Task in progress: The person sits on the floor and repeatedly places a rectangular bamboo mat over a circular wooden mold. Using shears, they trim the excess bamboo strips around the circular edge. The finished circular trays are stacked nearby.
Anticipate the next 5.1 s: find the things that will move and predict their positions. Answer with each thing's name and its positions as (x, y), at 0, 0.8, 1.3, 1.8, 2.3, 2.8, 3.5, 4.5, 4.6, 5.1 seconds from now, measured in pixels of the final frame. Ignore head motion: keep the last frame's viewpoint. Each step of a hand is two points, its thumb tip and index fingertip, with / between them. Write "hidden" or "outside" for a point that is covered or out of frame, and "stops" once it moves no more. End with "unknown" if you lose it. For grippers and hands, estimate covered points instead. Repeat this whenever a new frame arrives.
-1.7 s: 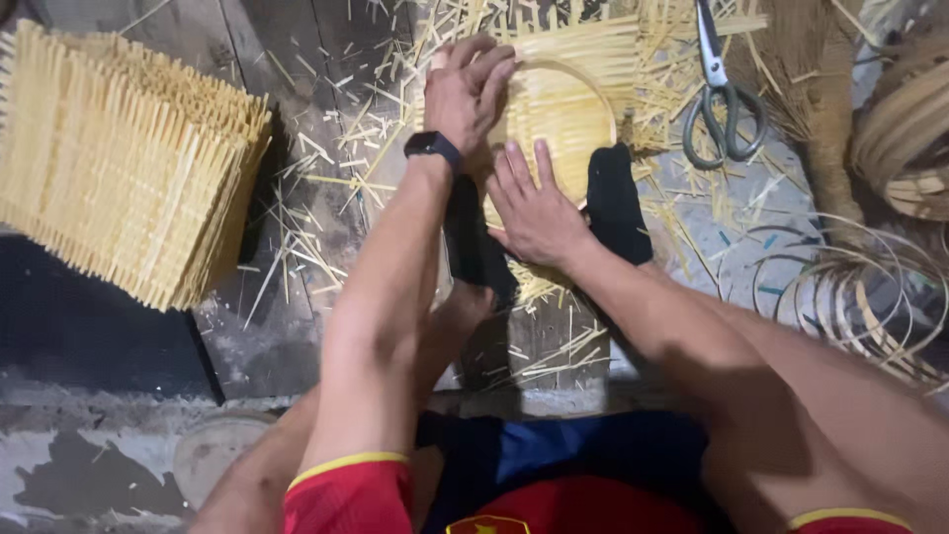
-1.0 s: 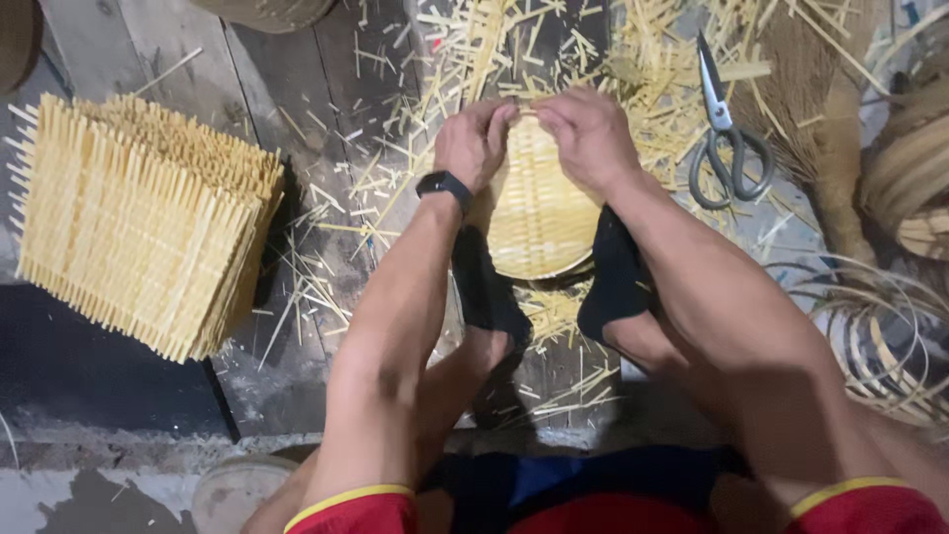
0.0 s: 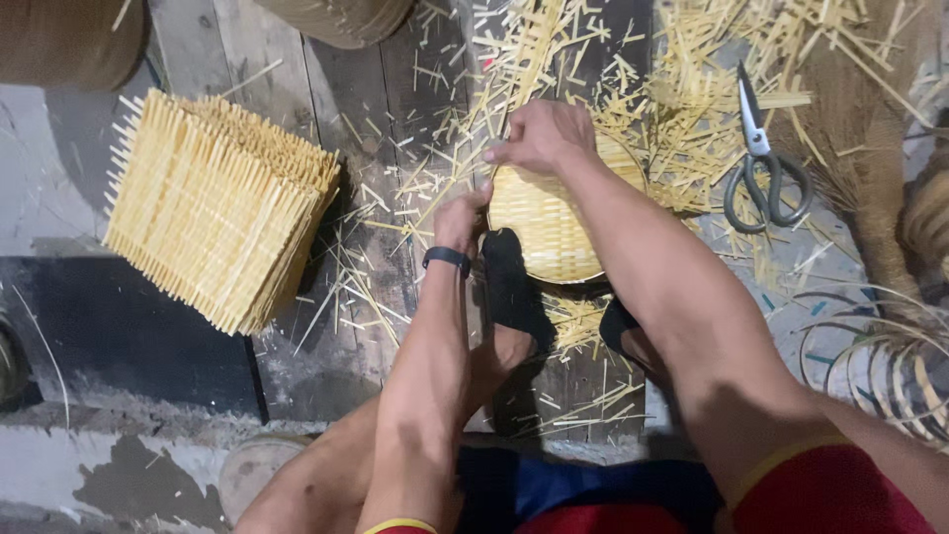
metal shears: (761, 154) (761, 154) (761, 154) (761, 154) (730, 170) (698, 221) (687, 197) (648, 181) (658, 188) (660, 183)
round wooden mold: hidden (587, 213) (565, 221) (573, 207) (579, 216) (586, 200) (591, 217) (586, 215) (583, 218) (578, 218)
woven bamboo mat: (555, 215) (590, 216) (568, 220) (576, 207) (579, 216) (586, 200) (589, 211) (582, 214) stops
left hand: (483, 185)/(485, 192) (564, 291)/(588, 267) (464, 257)/(467, 247) (491, 205)/(478, 199) (530, 202)/(510, 208) (598, 229)/(536, 188) (577, 250)/(587, 188) (588, 260)/(564, 175) (581, 262)/(565, 174) (601, 255)/(548, 185)
right hand: (486, 160)/(518, 150) (752, 223)/(758, 215) (542, 249)/(570, 169) (559, 244)/(583, 162) (725, 226)/(754, 199) (684, 250)/(718, 217) (700, 216)/(716, 199) (670, 198)/(692, 183) (682, 204)/(698, 188) (677, 201)/(703, 188)

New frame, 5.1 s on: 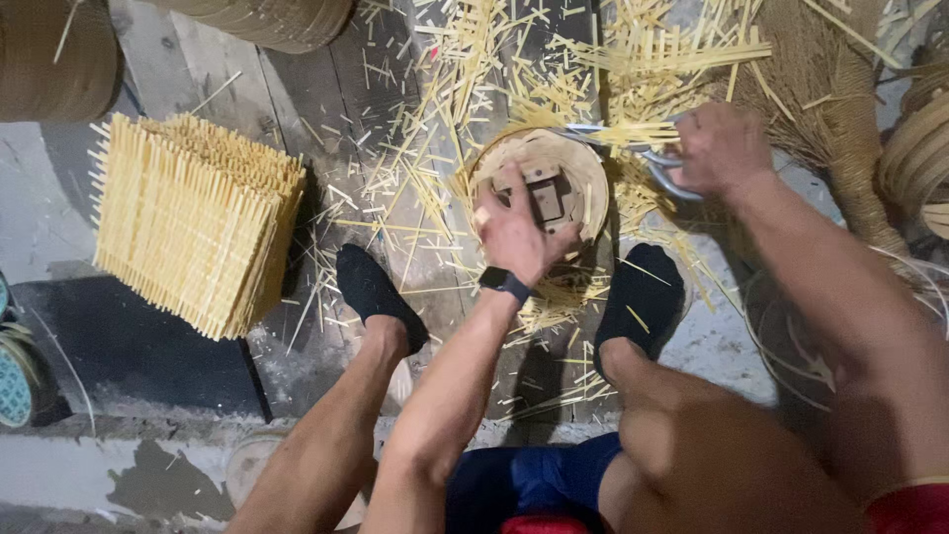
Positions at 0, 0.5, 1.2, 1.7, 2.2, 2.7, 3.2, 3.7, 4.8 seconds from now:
metal shears: (641, 142) (624, 140) (630, 143) (632, 139) (611, 138) (705, 136) (695, 122) stops
round wooden mold: (541, 193) (545, 200) (541, 198) (544, 201) (541, 201) (548, 203) (547, 233) (547, 231) (550, 201)
woven bamboo mat: (540, 190) (543, 197) (540, 198) (543, 198) (541, 201) (548, 203) (547, 233) (547, 231) (550, 201)
thin bamboo hoop: hidden hidden hidden hidden hidden hidden (547, 233) (547, 231) (550, 201)
left hand: (571, 229)/(505, 161) (552, 259)/(552, 163) (566, 235)/(546, 187) (570, 235)/(509, 164) (533, 240)/(534, 161) (565, 248)/(532, 171) (530, 175)/(524, 173) (514, 170)/(506, 158) (524, 260)/(530, 261)
right hand: (665, 159)/(694, 141) (659, 156)/(682, 138) (671, 164)/(682, 145) (656, 168)/(678, 142) (636, 166)/(660, 125) (701, 143)/(732, 129) (604, 199)/(608, 192) (604, 195)/(612, 193) (604, 236)/(602, 238)

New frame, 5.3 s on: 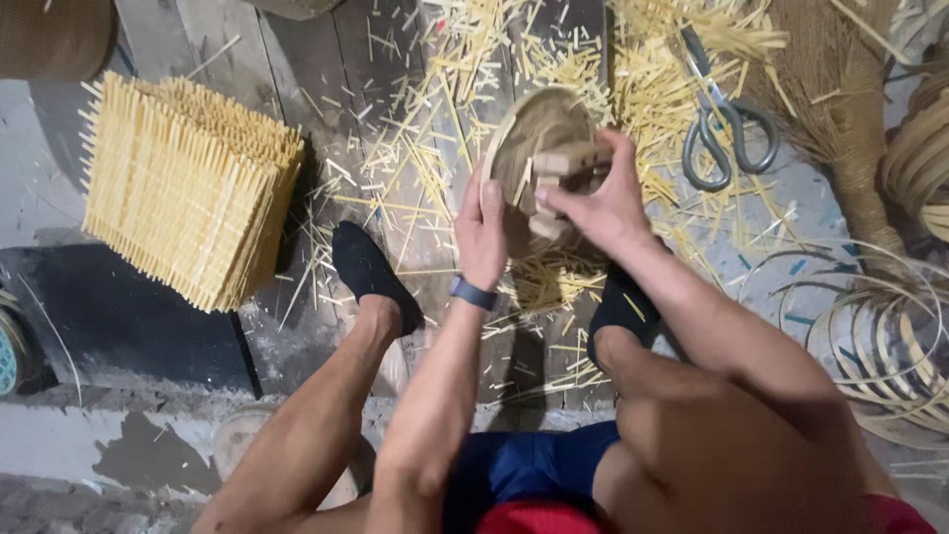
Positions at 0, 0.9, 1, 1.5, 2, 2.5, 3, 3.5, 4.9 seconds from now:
round wooden mold: (549, 171) (654, 166) (677, 160) (689, 163) (701, 167) (676, 166) (540, 182) (538, 165) hidden
woven bamboo mat: (531, 166) (505, 183) (514, 184) (496, 196) (305, 115) outside hidden hidden hidden
thin bamboo hoop: (531, 166) (513, 177) (523, 177) (530, 166) hidden hidden hidden hidden hidden
woven bamboo mat: (178, 193) (178, 193) (178, 193) (178, 193) (178, 193) (178, 193) (178, 193) (180, 193) (539, 159)
left hand: (490, 187)/(481, 161) (441, 198)/(455, 193) (455, 212)/(468, 207) (485, 241)/(505, 220) unknown
right hand: (538, 196)/(603, 126) (683, 178)/(680, 144) (712, 179)/(703, 141) (728, 184)/(726, 166) (739, 182)/(741, 154) (713, 173)/(712, 155) (605, 138)/(559, 144) (630, 175)/(613, 178) (604, 171)/(620, 155)

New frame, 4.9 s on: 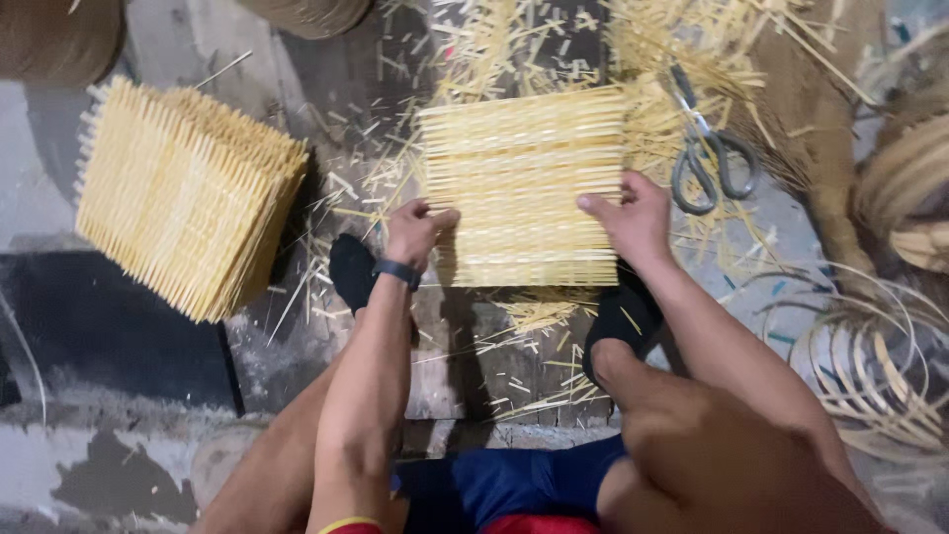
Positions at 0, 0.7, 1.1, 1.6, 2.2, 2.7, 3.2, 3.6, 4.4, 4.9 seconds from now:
thin bamboo hoop: hidden hidden hidden hidden (839, 132) (548, 108) (558, 191) (542, 220) (531, 186) (531, 185)
thin bamboo hoop: hidden hidden hidden hidden outside (883, 66) (804, 54) stops
left hand: (454, 215)/(446, 209) (388, 182)/(372, 173) (390, 163)/(373, 148) (405, 156)/(393, 141) (748, 234)/(770, 179) (512, 228)/(527, 228) (421, 159)/(429, 138) (433, 156)/(436, 188) (460, 189)/(454, 180) (461, 182)/(455, 181)
right hand: (581, 201)/(594, 187) outside outside outside (915, 317)/(901, 298) (809, 75)/(814, 41) (677, 90)/(616, 132) (611, 133)/(641, 173) (601, 171)/(605, 160) (602, 176)/(609, 170)

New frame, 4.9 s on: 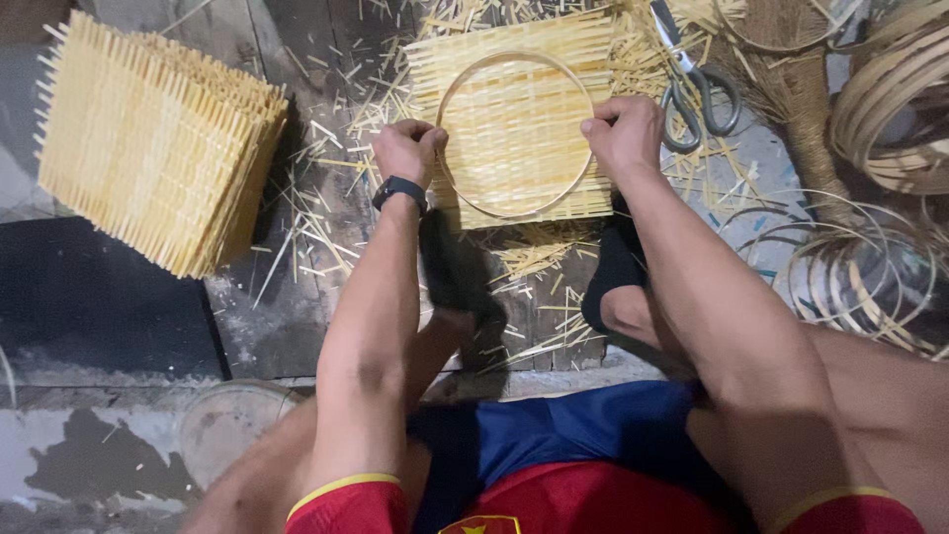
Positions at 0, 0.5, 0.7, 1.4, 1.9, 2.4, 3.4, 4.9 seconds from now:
metal shears: (687, 74) (687, 74) (687, 74) (687, 74) (687, 74) (687, 74) (687, 74) (671, 142)
woven bamboo mat: (513, 122) (513, 122) (513, 122) (537, 110) (524, 132) (515, 140) (510, 149) (531, 114)
left hand: (439, 130)/(432, 130) (440, 139)/(432, 137) (443, 138)/(436, 135) (503, 42)/(501, 37) (504, 43)/(502, 55) (502, 54)/(493, 78) (444, 122)/(446, 131) (547, 164)/(486, 88)
right hand: (589, 123)/(597, 117) (590, 129)/(599, 119) (588, 130)/(597, 120) (495, 223)/(483, 154) (518, 107)/(526, 61) (545, 54)/(542, 73) (451, 82)/(502, 90) (663, 173)/(689, 168)

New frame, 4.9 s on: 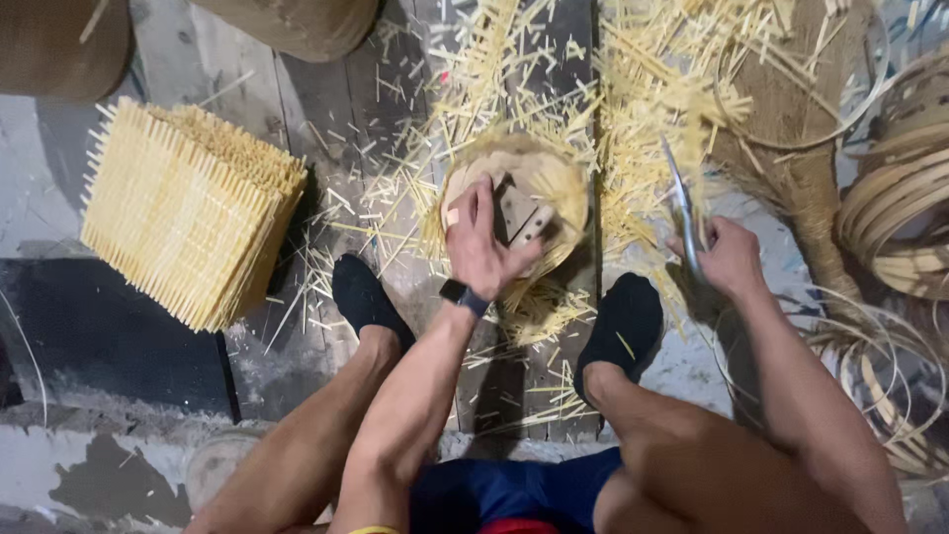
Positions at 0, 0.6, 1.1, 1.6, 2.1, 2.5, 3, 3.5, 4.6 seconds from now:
metal shears: (685, 215) (614, 190) (618, 188) (600, 185) (598, 180) (645, 216) (601, 198) (585, 189) (580, 190)
round wooden mold: (519, 205) (531, 215) (532, 218) (524, 224) (528, 226) (531, 224) (536, 229) (529, 228) (521, 233)
woven bamboo mat: (519, 202) (532, 212) (529, 218) (521, 224) (527, 226) (528, 224) (533, 226) (527, 226) (522, 230)
left hand: (540, 244)/(480, 175) (537, 258)/(526, 177) (516, 260)/(542, 195) (538, 261)/(496, 188) (507, 246)/(531, 194) (561, 254)/(488, 199) (548, 266)/(506, 188) (535, 274)/(523, 187) (502, 283)/(522, 198)
right hand: (672, 247)/(704, 242) (636, 214)/(660, 196) (637, 205)/(656, 193) (622, 198)/(646, 177) (615, 199)/(653, 180) (656, 244)/(685, 214) (631, 214)/(649, 188) (618, 196)/(634, 190) (612, 206)/(638, 203)

